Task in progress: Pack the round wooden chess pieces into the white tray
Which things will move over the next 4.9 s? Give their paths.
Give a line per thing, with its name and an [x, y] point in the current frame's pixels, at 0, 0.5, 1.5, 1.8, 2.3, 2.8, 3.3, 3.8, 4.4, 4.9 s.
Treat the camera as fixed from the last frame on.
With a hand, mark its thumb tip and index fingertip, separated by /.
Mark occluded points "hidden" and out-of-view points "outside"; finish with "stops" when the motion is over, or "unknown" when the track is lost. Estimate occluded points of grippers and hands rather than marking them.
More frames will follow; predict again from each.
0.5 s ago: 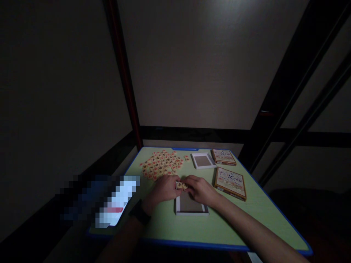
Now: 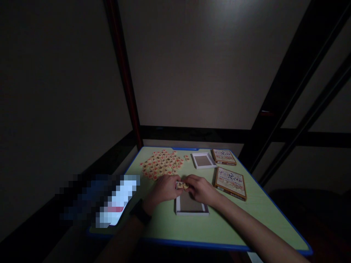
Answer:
left hand: [181, 189]/[180, 186] [180, 189]/[180, 185] [180, 190]/[180, 185] [179, 190]/[180, 183] [178, 190]/[180, 180] [180, 179]/[178, 180] [175, 176]/[175, 178] [174, 176]/[174, 178] [174, 175]/[175, 179] [175, 177]/[178, 185]
right hand: [188, 188]/[181, 186] [188, 189]/[181, 186] [188, 189]/[180, 185] [190, 191]/[182, 181] [193, 188]/[185, 177] [190, 163]/[186, 162] [177, 158]/[176, 159] [176, 156]/[173, 153] [185, 200]/[178, 198] [186, 196]/[178, 193]

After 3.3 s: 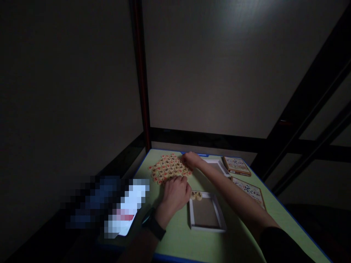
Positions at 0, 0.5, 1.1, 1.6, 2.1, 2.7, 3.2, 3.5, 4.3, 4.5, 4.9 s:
round wooden chess piece: hidden hidden hidden hidden hidden hidden [189, 166] [196, 196] [192, 201] stops
left hand: [186, 184]/[185, 185] [186, 184]/[184, 185] [186, 182]/[186, 187] [186, 185]/[189, 193] [186, 185]/[187, 192] [186, 184]/[186, 190] [186, 184]/[186, 191] stops
right hand: [187, 163]/[185, 164] [185, 161]/[182, 158] [198, 212]/[191, 209] [198, 206]/[190, 203] [196, 197]/[193, 199] [186, 170]/[184, 170] [191, 171]/[190, 170] [198, 198]/[196, 198] [194, 208]/[189, 200] stops

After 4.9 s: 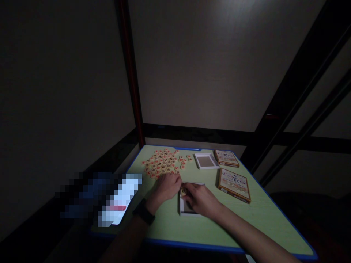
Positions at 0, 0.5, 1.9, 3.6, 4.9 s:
round wooden chess piece: [183, 191] [184, 185] [195, 170] hidden hidden
left hand: [178, 179]/[180, 184] [179, 178]/[180, 185] [178, 175]/[178, 176] [180, 178]/[181, 181] [179, 178]/[179, 180]
right hand: [186, 197]/[181, 189] [187, 189]/[185, 180] [199, 175]/[193, 171] [175, 157]/[175, 158] [196, 196]/[191, 195]

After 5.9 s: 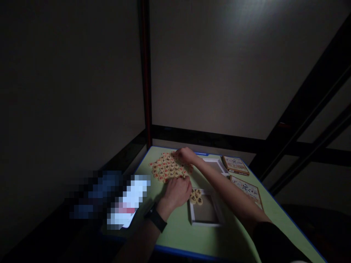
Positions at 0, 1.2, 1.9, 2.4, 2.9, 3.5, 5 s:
round wooden chess piece: [177, 154] [203, 185] [197, 194] [197, 194] hidden hidden hidden
right hand: [180, 157]/[176, 157] [205, 188]/[200, 185] [200, 206]/[198, 200] [203, 206]/[199, 201] [208, 205]/[203, 199] [204, 193]/[206, 194] [190, 161]/[187, 163]

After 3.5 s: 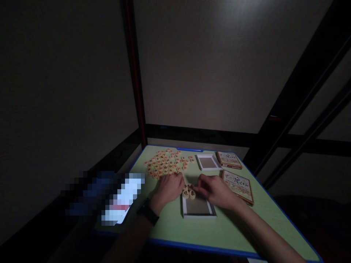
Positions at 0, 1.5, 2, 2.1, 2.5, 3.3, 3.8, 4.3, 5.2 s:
round wooden chess piece: hidden hidden [179, 154] [184, 158] [187, 171] [184, 177] [184, 175] [185, 178] [187, 204]
left hand: [182, 179]/[180, 182] [181, 179]/[181, 180] [176, 172]/[176, 173] [175, 166]/[179, 168] [185, 169]/[188, 167] [185, 167]/[182, 179] [186, 168]/[184, 177] unknown
right hand: [196, 188]/[199, 189] [185, 158]/[182, 160] [184, 159]/[181, 158] [185, 161]/[182, 158] [188, 174]/[185, 168] [187, 182]/[183, 175] [189, 181]/[185, 174] [187, 183]/[184, 178] [188, 209]/[184, 204]

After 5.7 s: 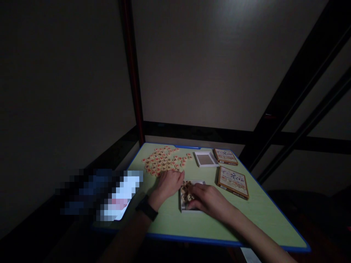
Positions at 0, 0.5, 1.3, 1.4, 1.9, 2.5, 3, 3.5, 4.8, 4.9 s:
left hand: [183, 172]/[180, 181] [183, 172]/[179, 182] [183, 173]/[180, 181] [183, 173]/[180, 181] [183, 173]/[180, 181] [183, 173]/[179, 182] [174, 170]/[174, 168] [168, 170]/[173, 165] [170, 171]/[175, 169] [170, 171]/[175, 169]
right hand: [187, 206]/[189, 198] [185, 206]/[186, 202] [187, 197]/[186, 197] [187, 198]/[185, 197] [186, 201]/[183, 199] [186, 203]/[183, 199] [194, 159]/[190, 159] [189, 160]/[186, 159] [181, 172]/[177, 171] [182, 171]/[179, 169]

